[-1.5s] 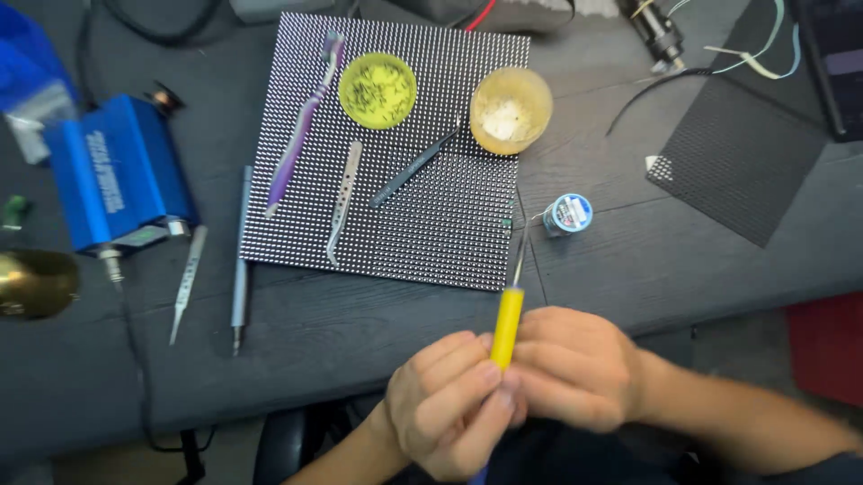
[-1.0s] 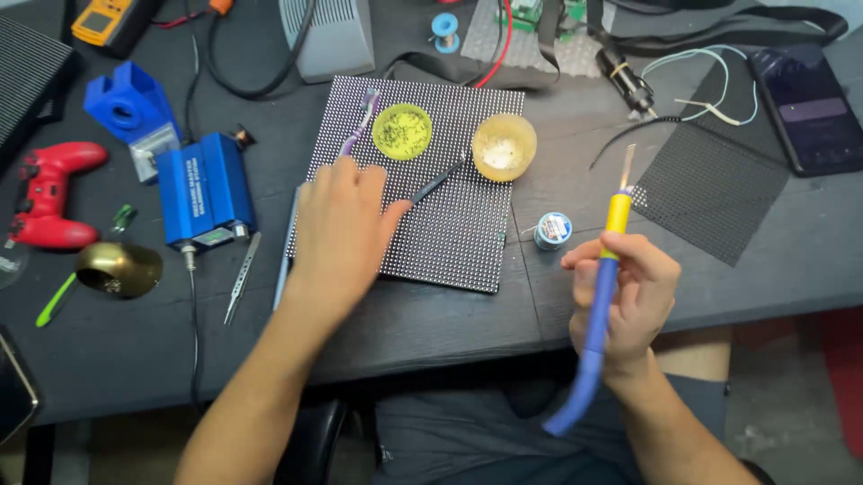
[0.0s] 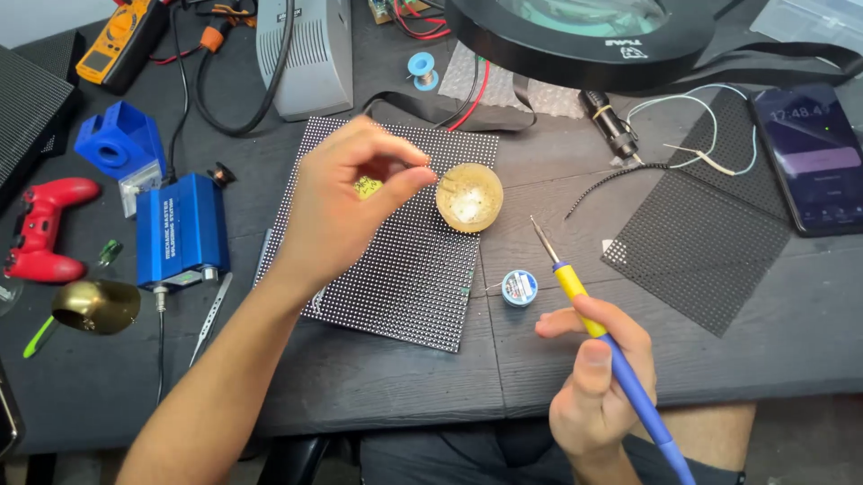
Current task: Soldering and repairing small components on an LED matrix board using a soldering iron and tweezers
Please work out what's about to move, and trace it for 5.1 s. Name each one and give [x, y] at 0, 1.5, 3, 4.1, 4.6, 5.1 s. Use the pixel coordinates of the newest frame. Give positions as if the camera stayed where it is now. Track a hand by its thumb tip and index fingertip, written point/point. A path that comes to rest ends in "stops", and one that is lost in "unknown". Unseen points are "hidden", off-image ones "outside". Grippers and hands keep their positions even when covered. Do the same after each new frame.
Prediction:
yellow and blue soldering iron: [585, 310] [566, 305] [542, 387] [487, 428] stops
black curved tweezers: [411, 172] hidden [431, 292] [438, 306] [406, 298] [402, 321]
left hand: [427, 176]/[424, 167] [462, 185]/[449, 185] [434, 316]/[434, 304] [438, 322]/[434, 305] [412, 309]/[413, 288] [405, 320]/[409, 306]
right hand: [596, 344]/[587, 304] [577, 339]/[571, 300] [554, 457]/[540, 417] [481, 451]/[487, 460] [480, 454]/[490, 463] [485, 455]/[479, 441]

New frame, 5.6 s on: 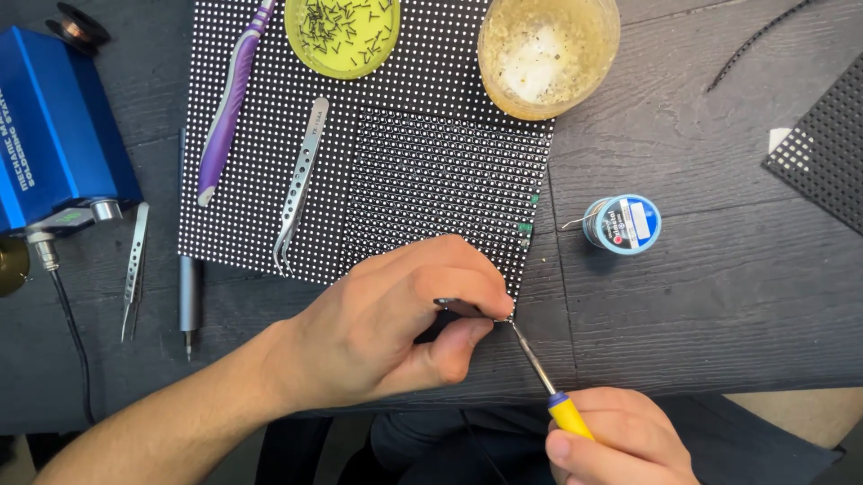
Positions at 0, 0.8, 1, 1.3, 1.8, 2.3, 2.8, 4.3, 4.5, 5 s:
black curved tweezers: [469, 310] [471, 318] [471, 323] [469, 323] stops
left hand: [486, 320]/[500, 307] [490, 320]/[506, 314] [490, 323]/[506, 318] stops
right hand: [571, 467]/[559, 440] [562, 466]/[551, 439] [563, 467]/[553, 438] [564, 465]/[551, 438] [559, 467]/[549, 438] stops

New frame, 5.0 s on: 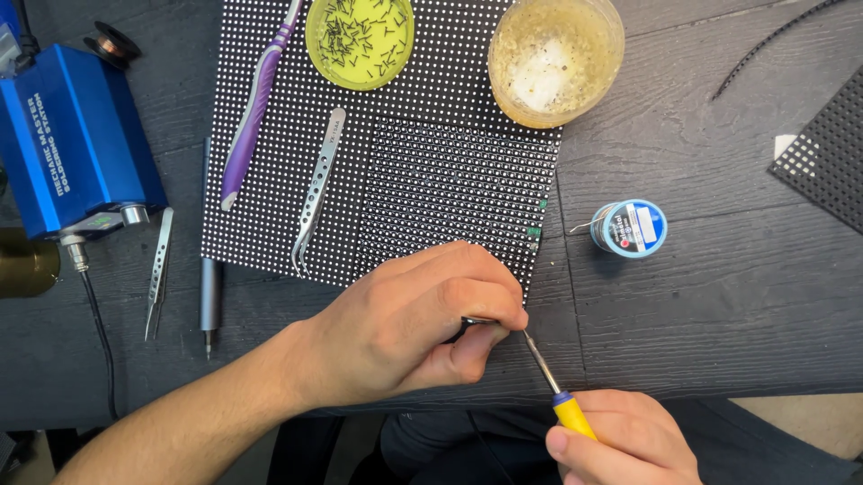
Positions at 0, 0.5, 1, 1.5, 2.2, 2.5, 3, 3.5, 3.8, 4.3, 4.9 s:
yellow and blue soldering iron: [583, 432] [597, 432] [614, 427] [615, 426] [642, 430] [650, 433] [655, 426] [667, 420] [663, 419] [661, 419] [640, 406]
black curved tweezers: [477, 321] [478, 321] [469, 287] [483, 316] [492, 416] [496, 403] [501, 382] [501, 401] [507, 387] [461, 400] [380, 258]
left hand: [502, 320]/[518, 317] [500, 319]/[517, 321] [494, 314]/[505, 297] [495, 321]/[515, 315] [528, 408]/[526, 385] [508, 408]/[506, 384] [514, 377]/[510, 330] [551, 372]/[540, 331] [546, 367]/[536, 329] [511, 400]/[501, 324] [402, 276]/[431, 248]
right hand: [563, 460]/[555, 438] [583, 467]/[572, 439] [610, 470]/[597, 463] [616, 471]/[605, 467] [646, 484]/outside outside outside outside outside/[667, 483] outside/[668, 481] outside/[636, 458]

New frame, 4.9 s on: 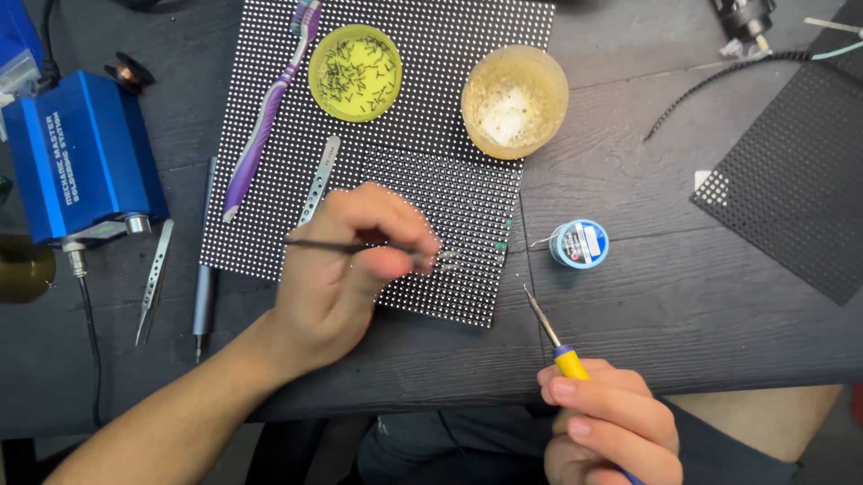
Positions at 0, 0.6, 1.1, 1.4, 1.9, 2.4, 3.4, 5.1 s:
yellow and blue soldering iron: [583, 385] [575, 374] [488, 383] [462, 431] [73, 481] outside outside [323, 364]
black curved tweezers: [371, 249] [385, 247] [499, 404] [505, 443] [756, 342] [721, 178] hidden [665, 171]
blue solder wire spool with label: [578, 244] [578, 244] [578, 244] [578, 244] [578, 244] [578, 244] [578, 244] [533, 308]
left hand: [388, 260]/[411, 245] [382, 222]/[420, 238] outside outside outside outside outside [205, 309]/[264, 272]
right hand: outside/[581, 432] [594, 451]/[578, 429] [510, 465]/[509, 378] outside/[548, 388] [668, 448]/[714, 312] [690, 206]/[698, 118] [557, 378]/[519, 280] [492, 323]/[500, 265]

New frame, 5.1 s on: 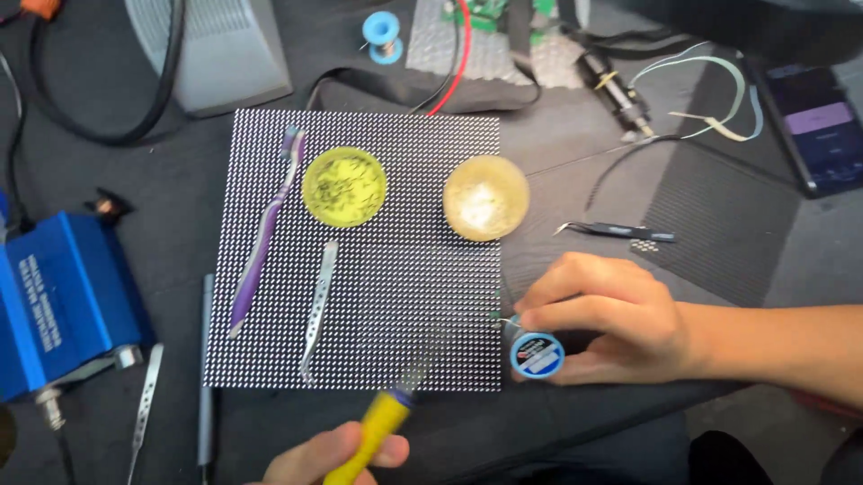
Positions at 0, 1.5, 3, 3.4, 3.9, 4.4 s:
yellow and blue soldering iron: [364, 445] [391, 428] stops
blue solder wire spool with label: [535, 352] [539, 379] stops
left hand: [246, 414]/[290, 366] [378, 467]/[336, 452] [373, 471]/[337, 456] [379, 467]/[339, 454] [370, 467]/[341, 459] [379, 472]/[341, 458]
right hand: [527, 370]/[525, 322] [545, 382]/[531, 343] [542, 380]/[530, 345] [540, 380]/[529, 344] [545, 382]/[532, 343] [547, 380]/[534, 345]

